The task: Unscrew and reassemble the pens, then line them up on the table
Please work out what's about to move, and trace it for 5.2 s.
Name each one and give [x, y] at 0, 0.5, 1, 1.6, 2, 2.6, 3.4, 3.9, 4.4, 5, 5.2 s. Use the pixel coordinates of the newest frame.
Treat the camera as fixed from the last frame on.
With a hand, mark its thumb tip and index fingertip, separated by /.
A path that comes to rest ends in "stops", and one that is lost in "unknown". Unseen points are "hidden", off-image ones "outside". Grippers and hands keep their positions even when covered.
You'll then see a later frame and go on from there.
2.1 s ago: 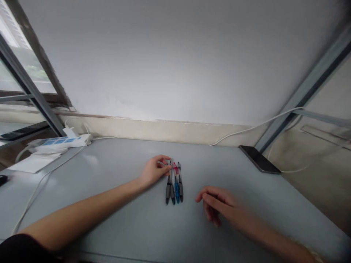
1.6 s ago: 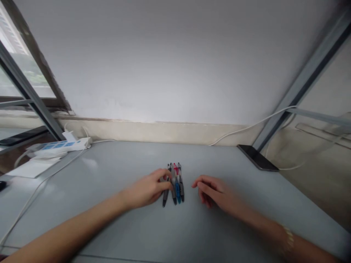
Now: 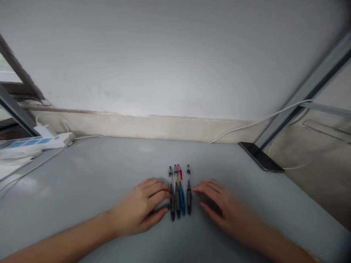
clear pen with grey grip: [172, 194] [179, 194] [179, 193] [179, 192] [180, 191] [177, 190] [175, 190] [167, 194] [177, 206] [182, 215] [180, 216]
left hand: [166, 208]/[176, 199] [168, 215]/[181, 200] [171, 228]/[182, 199] [170, 225]/[184, 202] [170, 231]/[185, 213] [161, 208]/[171, 214] [160, 201]/[180, 190] [170, 211]/[168, 214] [178, 258]/[194, 244] [170, 200]/[178, 184] [167, 189]/[177, 191]
right hand: [201, 201]/[190, 193] [203, 204]/[188, 194] [203, 200]/[189, 192] [204, 202]/[187, 192] [207, 206]/[186, 196] [209, 197]/[195, 191] [208, 210]/[198, 214] [201, 219]/[194, 222] outside/[172, 256] [190, 252]/[174, 250] [191, 230]/[175, 248]

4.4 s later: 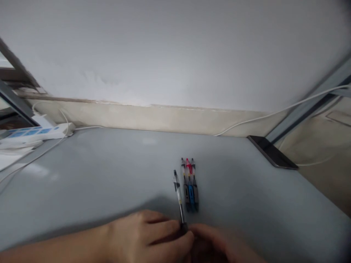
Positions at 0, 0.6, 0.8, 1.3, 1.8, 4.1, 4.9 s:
clear pen with grey grip: [180, 203] [184, 215] [183, 215] [184, 218] [184, 216] [178, 207] [181, 214]
left hand: [179, 257]/[197, 244] [172, 198]/[181, 180] [169, 186]/[179, 187] [173, 189]/[179, 199] [171, 188]/[177, 197] [155, 162]/[160, 170] [173, 192]/[173, 192]
right hand: outside/[173, 253] [193, 255]/[176, 247] [194, 231]/[176, 244] [189, 254]/[209, 259] [188, 235]/[197, 259] outside/[208, 252] outside/[208, 246]

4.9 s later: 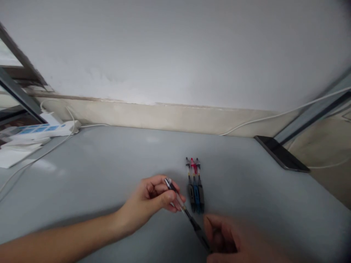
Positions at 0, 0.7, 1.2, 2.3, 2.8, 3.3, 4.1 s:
clear pen with grey grip: [188, 216] [185, 209] [186, 209] [186, 207] [187, 210] [184, 213] [173, 213]
left hand: [179, 193]/[179, 193] [181, 200]/[176, 196] [180, 199]/[178, 196] [178, 199]/[177, 194] [178, 203]/[177, 196] [176, 198]/[181, 191] [177, 181]/[172, 171]
right hand: outside/[216, 249] [197, 232]/[212, 237] [198, 236]/[206, 231] unknown

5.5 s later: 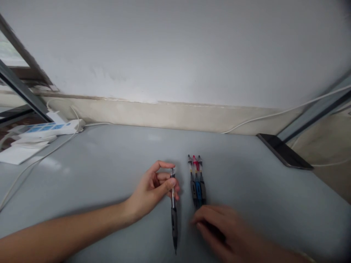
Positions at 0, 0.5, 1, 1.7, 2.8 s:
clear pen with grey grip: [174, 209] [175, 206] [177, 210] [184, 178] [186, 182]
clear pen with grey grip: [192, 182] [192, 182] [192, 182] [194, 182] [213, 195]
left hand: [179, 176]/[174, 169] [178, 176]/[172, 168] [178, 177]/[171, 171] [190, 160]/[184, 153] [182, 195]/[196, 195]
right hand: [203, 222]/[194, 232] [202, 230]/[193, 241] [202, 231]/[193, 242] [206, 205]/[196, 203] [225, 204]/[216, 204]

